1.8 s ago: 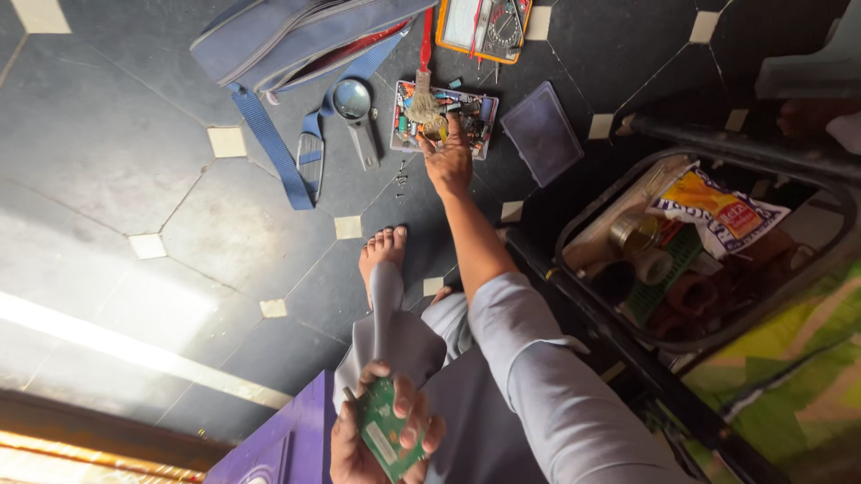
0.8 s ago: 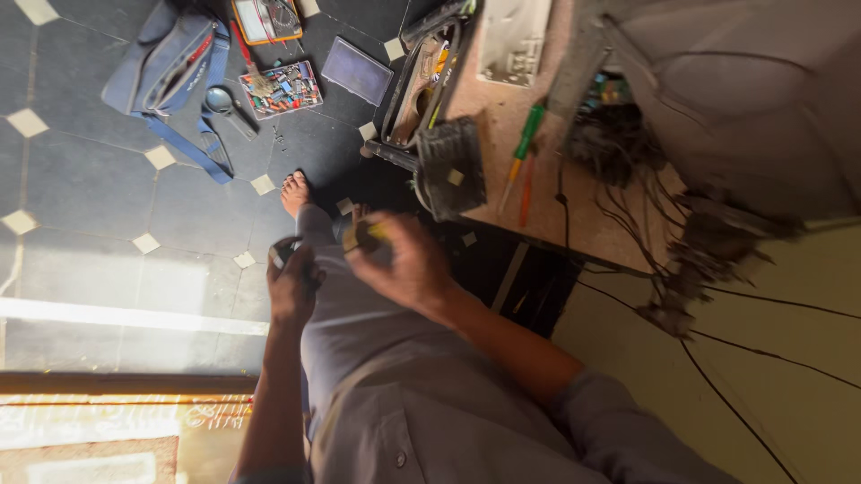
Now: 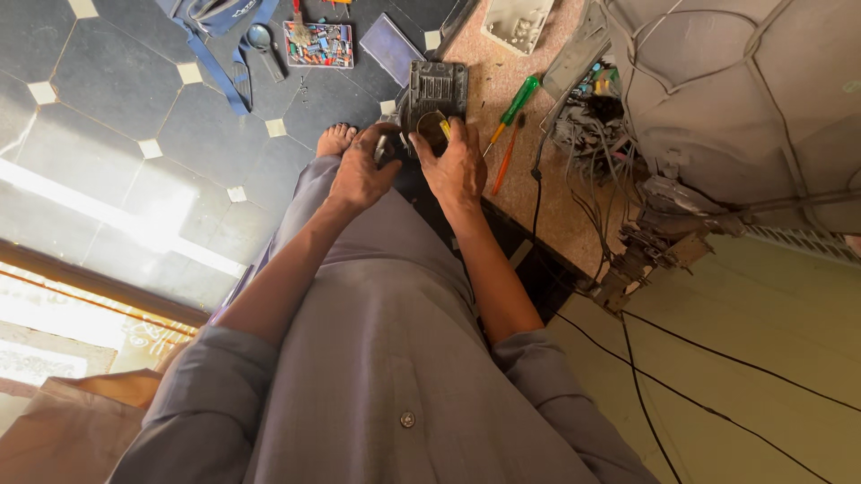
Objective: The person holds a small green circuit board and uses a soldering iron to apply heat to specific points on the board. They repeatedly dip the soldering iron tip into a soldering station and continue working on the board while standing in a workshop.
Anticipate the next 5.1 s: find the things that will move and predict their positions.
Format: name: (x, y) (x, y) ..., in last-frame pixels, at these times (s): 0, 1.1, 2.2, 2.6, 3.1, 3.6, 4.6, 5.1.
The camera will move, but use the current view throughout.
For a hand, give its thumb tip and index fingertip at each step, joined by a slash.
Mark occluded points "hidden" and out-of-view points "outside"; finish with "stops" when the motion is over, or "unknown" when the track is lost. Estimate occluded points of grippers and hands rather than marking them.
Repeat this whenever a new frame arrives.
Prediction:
small green circuit board: (385, 148) (401, 133) (393, 135) (397, 131) (388, 103) (366, 109) (365, 118) (367, 117)
small round flux tin: (433, 129) (433, 130) (431, 135) (435, 134) (436, 120) (411, 114) hidden hidden
thin yellow applicator tool: (445, 130) (474, 134) (480, 126) (490, 132) (504, 148) (416, 114) (365, 92) (374, 91)
left hand: (397, 162)/(396, 126) (437, 153)/(422, 118) (435, 161)/(421, 124) (436, 159)/(423, 123) (434, 137)/(421, 85) (331, 41)/(390, 63) (329, 45)/(387, 62) (335, 48)/(390, 69)
right hand: (417, 135)/(455, 119) (472, 138)/(474, 126) (475, 124)/(477, 118) (494, 131)/(493, 125) (522, 167)/(520, 160) (423, 131)/(426, 108) (389, 119)/(384, 97) (395, 119)/(386, 100)

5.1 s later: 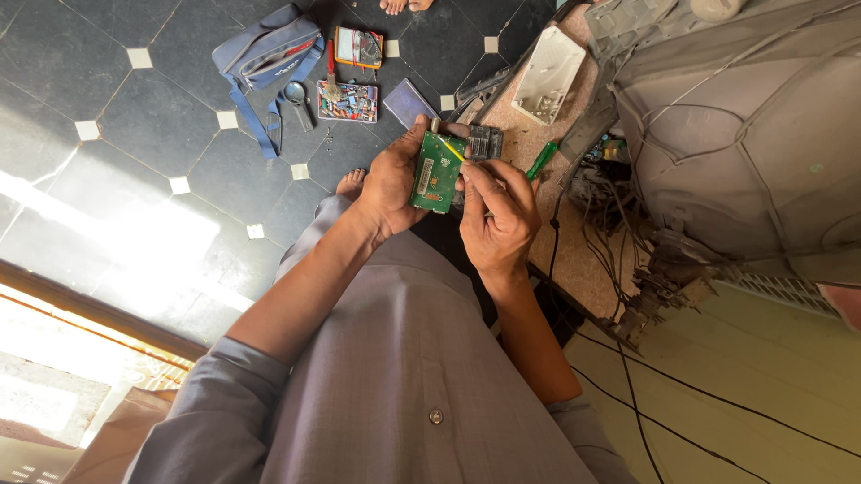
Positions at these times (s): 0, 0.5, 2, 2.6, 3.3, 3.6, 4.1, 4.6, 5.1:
small green circuit board: (437, 172) (440, 175) (444, 177) (448, 178) (458, 185) (465, 189) (479, 202) (433, 218) (475, 224)
thin yellow applicator tool: (455, 152) (455, 156) (468, 154) (475, 158) (489, 168) (501, 171) (543, 189) (560, 237) (593, 220)
left hand: (417, 117)/(462, 135) (420, 117)/(464, 137) (431, 117)/(472, 140) (432, 121)/(475, 143) (449, 126)/(487, 152) (458, 131)/(496, 159) (479, 144)/(508, 173) (432, 178)/(464, 199) (485, 186)/(502, 200)
right hand: (468, 175)/(465, 159) (468, 177)/(462, 162) (477, 176)/(478, 161) (482, 177)/(481, 163) (496, 175)/(486, 176) (507, 180)/(495, 182) (538, 199)/(526, 196) (528, 231)/(541, 225) (510, 289)/(509, 290)

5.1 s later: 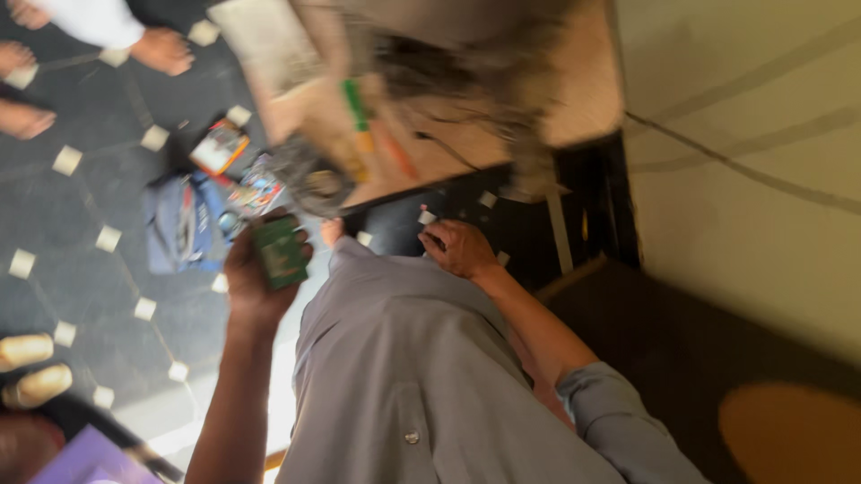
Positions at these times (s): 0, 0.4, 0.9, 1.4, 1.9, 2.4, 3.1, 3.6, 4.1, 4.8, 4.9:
small green circuit board: (280, 251) (394, 259) (496, 236) (548, 254) (578, 273) (615, 260) (429, 246) (341, 279) (344, 321) (378, 413) (359, 420)
yellow corded soldering iron: hidden (568, 228) (568, 228) (544, 269) (507, 247) (459, 220) (447, 235) (283, 211) (273, 210) (320, 222) (311, 218)
left hand: (247, 224)/(279, 214) (381, 222)/(412, 232) (492, 201)/(514, 210) (543, 219)/(566, 233) (563, 244)/(579, 254) (599, 226)/(629, 247) (398, 234)/(419, 228) (298, 272)/(322, 255) (310, 301)/(320, 293) (347, 392)/(350, 371) (327, 406)/(335, 378)
right hand: (424, 241)/(430, 240) (581, 220)/(581, 221) (681, 186)/(690, 186) (633, 188)/(627, 190) (690, 214)/(668, 222) (747, 260)/(723, 270) outside (623, 115)/(612, 110) (673, 251)/(665, 244) (339, 373)/(289, 379) (319, 370)/(278, 372)

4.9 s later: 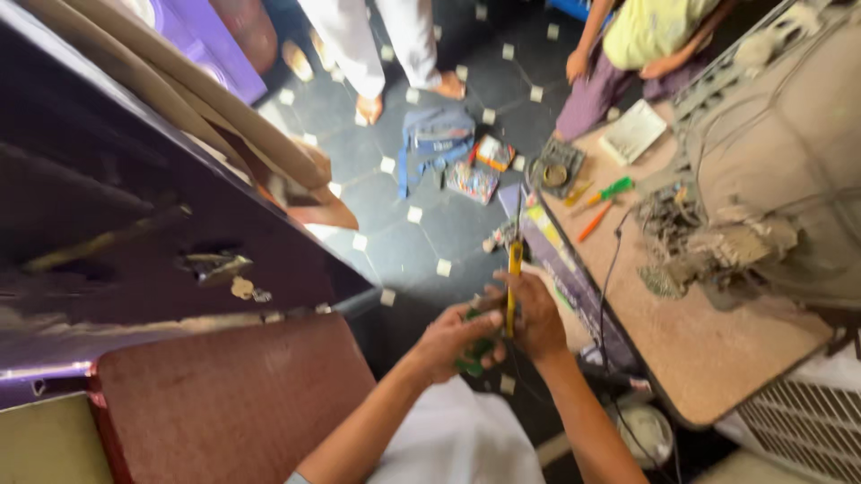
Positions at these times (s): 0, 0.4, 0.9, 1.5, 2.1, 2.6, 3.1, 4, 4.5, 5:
small green circuit board: (475, 346) (411, 283) (411, 230) (432, 164) (439, 141) (438, 139) (445, 137) (461, 127) stops
yellow corded soldering iron: (514, 266) (554, 213) (557, 222) (547, 175) (544, 171) (543, 165) (550, 159) (533, 109) (527, 101) (518, 97)
left hand: (494, 317)/(505, 318) (414, 244)/(445, 252) (411, 197)/(437, 207) (418, 126)/(457, 145) (433, 110)/(463, 124) (432, 111)/(462, 120) (429, 106)/(457, 116) (456, 106)/(481, 106) stops
right hand: (494, 303)/(499, 273) (570, 230)/(560, 218) (574, 244)/(560, 235) (549, 198)/(550, 190) (546, 194)/(544, 190) (548, 188)/(545, 185) (567, 192)/(556, 191) (562, 150)/(554, 155) (556, 135)/(555, 144) (544, 135)/(545, 139)

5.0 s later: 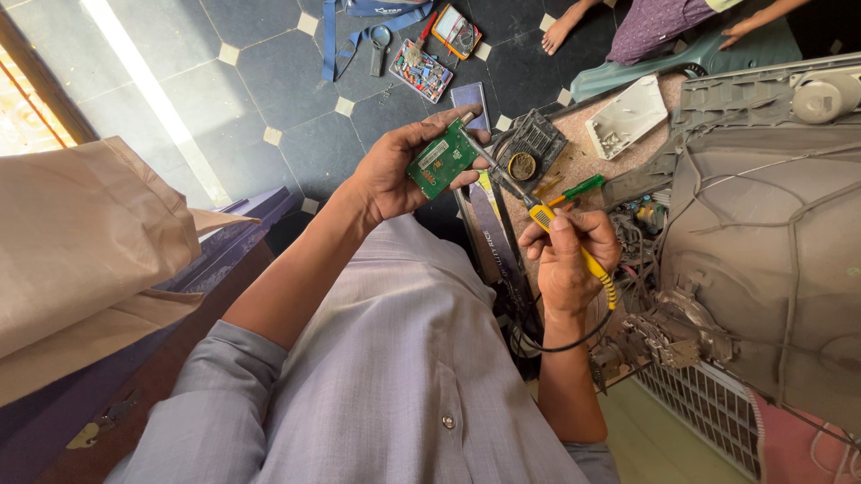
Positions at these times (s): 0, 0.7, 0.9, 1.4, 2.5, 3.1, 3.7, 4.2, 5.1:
small green circuit board: (443, 160) (445, 160) (450, 158) (465, 151) (476, 117) (467, 111) stops
yellow corded soldering iron: (545, 219) (539, 223) (535, 224) (566, 222) (526, 219) (522, 223) stops
left hand: (441, 120)/(478, 106) (446, 124)/(478, 108) (446, 122)/(479, 105) (446, 126)/(464, 94) (433, 88)/(464, 78) (432, 72)/(444, 92) stops
right hand: (563, 219)/(562, 220) (554, 227)/(557, 228) (548, 228)/(551, 225) (587, 226)/(576, 219) (545, 216)/(538, 226) (545, 216)/(533, 219) (543, 219)/(529, 226) stops

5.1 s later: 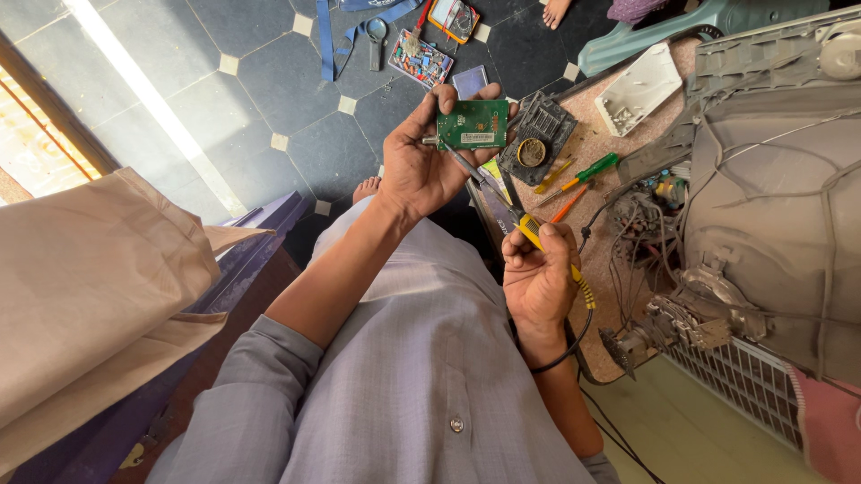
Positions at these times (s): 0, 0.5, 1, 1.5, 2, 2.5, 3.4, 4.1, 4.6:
small green circuit board: (472, 125) (473, 123) (475, 123) (479, 124) (482, 124) (483, 125) (403, 143) (363, 173) (370, 166)
yellow corded soldering iron: (531, 230) (531, 229) (532, 230) (532, 231) (535, 235) (533, 238) (566, 219) (563, 206) (564, 206)
left hand: (429, 89)/(446, 112) (426, 90)/(446, 112) (429, 90)/(450, 111) (433, 91)/(454, 113) (434, 91)/(456, 113) (434, 90)/(454, 115) (366, 121)/(395, 111) (330, 159)/(363, 150) (334, 153)/(367, 144)
right hand: (552, 227)/(541, 231) (551, 226)/(539, 231) (552, 226)/(543, 231) (552, 228)/(539, 221) (554, 233)/(542, 228) (554, 233)/(539, 227) (559, 207)/(566, 200) (556, 194)/(560, 187) (558, 193)/(560, 187)

